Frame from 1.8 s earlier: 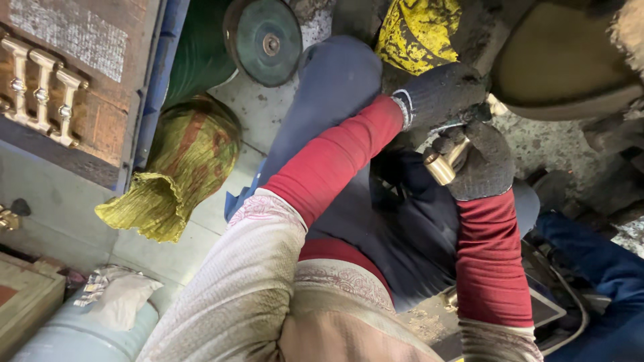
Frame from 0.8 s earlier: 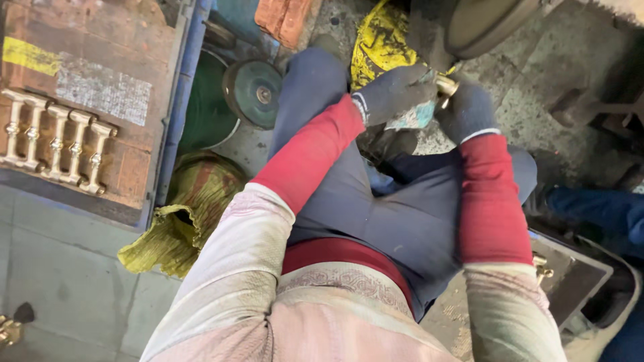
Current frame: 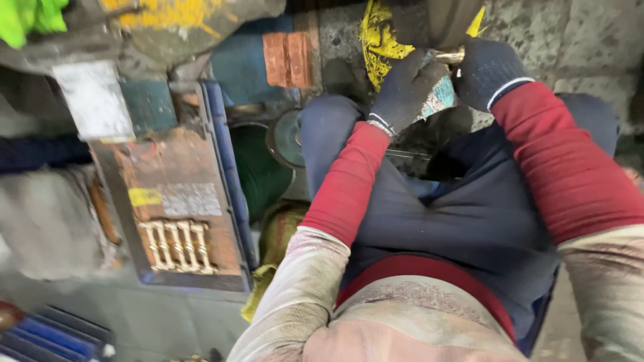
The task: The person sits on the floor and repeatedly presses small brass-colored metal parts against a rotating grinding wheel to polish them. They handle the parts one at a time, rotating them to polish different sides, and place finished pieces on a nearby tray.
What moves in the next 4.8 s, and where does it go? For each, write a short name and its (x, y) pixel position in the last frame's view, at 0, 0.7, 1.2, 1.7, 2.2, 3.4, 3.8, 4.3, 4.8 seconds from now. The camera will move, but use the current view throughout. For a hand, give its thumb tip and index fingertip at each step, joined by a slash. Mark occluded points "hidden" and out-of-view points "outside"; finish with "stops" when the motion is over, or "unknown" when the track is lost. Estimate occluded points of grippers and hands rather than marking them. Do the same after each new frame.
brass double-T fitting: (450, 57) (443, 91) (429, 93) (442, 97) (441, 93) (442, 149) (509, 192) outside (625, 213)
dirty teal and white rag: (437, 97) (428, 91) (403, 93) (413, 97) (423, 89) (409, 156) (455, 194) (486, 206) (431, 136)
left hand: (441, 68)/(435, 66) (434, 61)/(435, 68) (412, 60)/(419, 62) (424, 66)/(432, 67) (433, 54)/(434, 69) (436, 141)/(449, 105) (484, 194)/(506, 138) (504, 195)/(542, 165) (448, 113)/(455, 94)
right hand: (458, 75)/(462, 61) (424, 113)/(417, 89) (416, 121)/(415, 100) (419, 110)/(430, 83) (413, 105)/(416, 88) (430, 176)/(429, 141) (471, 197)/(486, 161) (617, 215)/outside (611, 205)/(626, 202)

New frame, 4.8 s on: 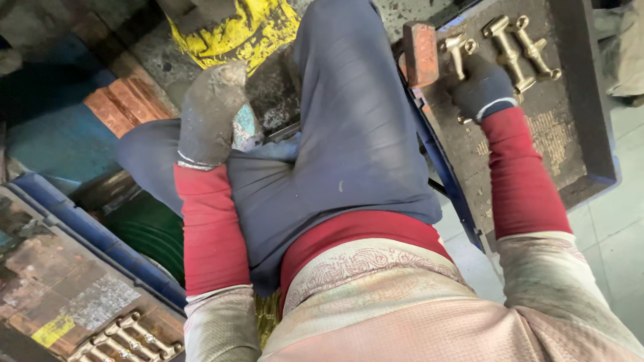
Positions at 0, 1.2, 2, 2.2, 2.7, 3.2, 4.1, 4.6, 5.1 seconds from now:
brass double-T fitting: (461, 78) (422, 19) stops
brass double-T fitting: (149, 338) (149, 338) (139, 298) (143, 306) (143, 107) (213, 3) outside outside (196, 29)
dirty teal and white rag: (245, 123) (268, 86) (176, 250) (155, 288) (189, 101) (239, 47) (234, 26) (229, 22) (225, 23)
orange polishing compound bar: (421, 54) (246, 67) hidden hidden hidden hidden hidden hidden hidden
left hand: (240, 93)/(236, 72) (260, 67)/(262, 63) (141, 289)/(141, 294) (159, 291)/(157, 294) (211, 91)/(192, 92) (213, 17)/outside (210, 1)/outside outside outside
right hand: (447, 79)/(458, 68) (259, 80)/(248, 71) (259, 105)/(233, 78) (252, 119)/(220, 91) (237, 114)/(174, 70) (258, 21)/outside outside (255, 31)/(245, 1) (217, 59)/(193, 26)

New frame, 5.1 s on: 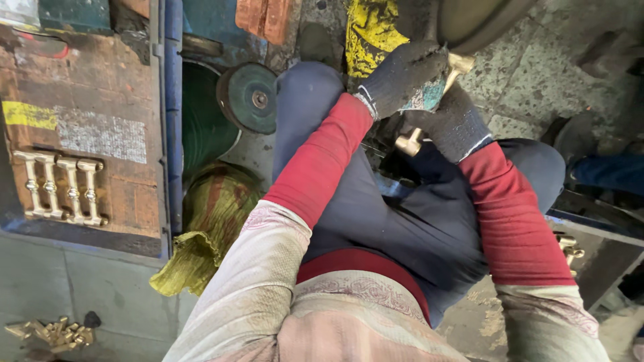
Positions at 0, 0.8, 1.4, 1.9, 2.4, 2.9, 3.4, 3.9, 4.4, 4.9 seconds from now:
brass double-T fitting: (435, 104) (435, 85) (461, 146) (466, 141) (471, 71) (465, 63) (455, 65) (430, 98) (429, 87) (421, 75)
dirty teal and white rag: (427, 95) (413, 87) (409, 86) (425, 112) (437, 98) (440, 93) (439, 90) (437, 88) (433, 79) (424, 68)
left hand: (442, 63)/(446, 65) (425, 76)/(437, 62) (421, 70)/(427, 69) (450, 98)/(461, 79) (442, 68)/(457, 60) (450, 65)/(458, 63) (451, 57)/(456, 64) (445, 64)/(448, 58) (436, 72)/(449, 53) (432, 57)/(441, 50)
right hand: (409, 117)/(415, 80) (403, 114)/(414, 95) (445, 139)/(444, 115) (445, 124)/(430, 114) (476, 64)/(487, 50) (467, 67)/(479, 56) (437, 89)/(449, 68) (417, 108)/(420, 78) (419, 112)/(416, 106) (434, 63)/(427, 69)

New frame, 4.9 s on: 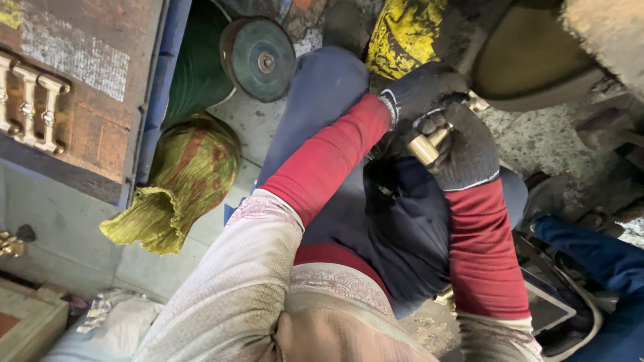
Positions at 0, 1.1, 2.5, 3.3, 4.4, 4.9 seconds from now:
brass double-T fitting: (447, 128) (480, 114) (444, 134) (458, 171) (501, 125) (465, 153)
dirty teal and white rag: (443, 105) (440, 137) (417, 109) (424, 155) (464, 154) (462, 153)
left hand: (455, 97)/(465, 93) (455, 115)/(463, 112) (435, 102)/(448, 88) (459, 147)/(477, 129) (481, 130)/(477, 128) (486, 127)/(479, 121)
right hand: (459, 113)/(450, 115) (496, 118)/(505, 111) (428, 158)/(438, 143) (470, 164)/(452, 143) (494, 128)/(508, 124) (429, 167)/(444, 140)

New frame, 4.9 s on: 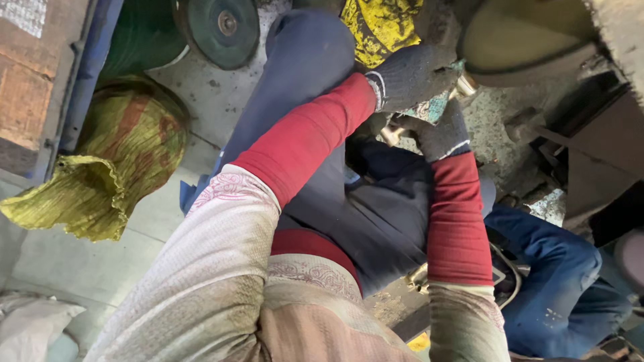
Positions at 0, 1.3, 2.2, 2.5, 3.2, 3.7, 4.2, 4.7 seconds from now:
brass double-T fitting: (435, 106) (423, 96) (448, 240) (451, 251) (514, 214) (425, 131) (414, 127) (424, 130)
dirty teal and white rag: (433, 106) (400, 90) (447, 235) (449, 241) (396, 203) (395, 140) (389, 134) (396, 146)
left hand: (458, 77)/(449, 74) (422, 87)/(431, 77) (443, 269)/(494, 224) (444, 271)/(490, 239) (431, 209)/(456, 164) (439, 129)/(442, 112) (422, 124)/(419, 113) (432, 140)/(439, 114)
right hand: (401, 120)/(414, 95) (424, 89)/(418, 88) (433, 191)/(475, 183) (428, 215)/(496, 221) (505, 210)/(511, 195) (494, 209)/(534, 207) (465, 232)/(499, 230) (446, 182)/(483, 170)

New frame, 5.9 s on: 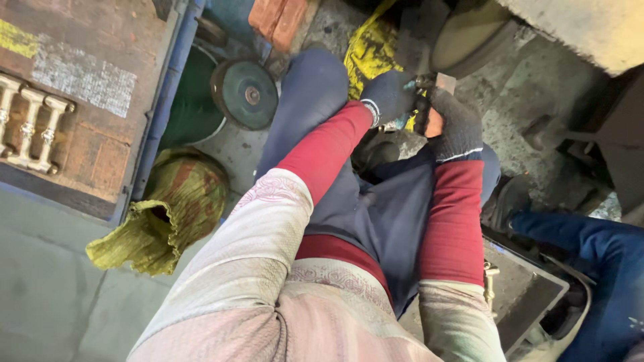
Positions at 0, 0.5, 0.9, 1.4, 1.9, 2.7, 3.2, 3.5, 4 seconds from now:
brass double-T fitting: (414, 96) (429, 114) (454, 154) (445, 136) (431, 107) (431, 108) (423, 114) (408, 120) (408, 117)
dirty teal and white rag: (406, 106) (402, 138) (420, 167) (403, 128) (402, 128) (408, 122) (407, 119) (408, 113) (410, 104)
orange polishing compound bar: (439, 105) (457, 161) (470, 203) (485, 251) hidden hidden hidden hidden hidden
left hand: (417, 98)/(420, 88) (428, 130)/(427, 113) (453, 166)/(459, 152) (426, 107)/(437, 110) (413, 105)/(419, 97) (418, 101)/(418, 101) (419, 95)/(413, 96) (420, 92)/(411, 97) (412, 106)/(417, 92)
right hand: (442, 95)/(433, 96) (489, 223)/(522, 242) (446, 192)/(498, 167) (432, 150)/(444, 128) (434, 118)/(448, 102) (424, 122)/(425, 117) (397, 131)/(405, 127) (392, 124)/(398, 108) (408, 106)/(398, 105)

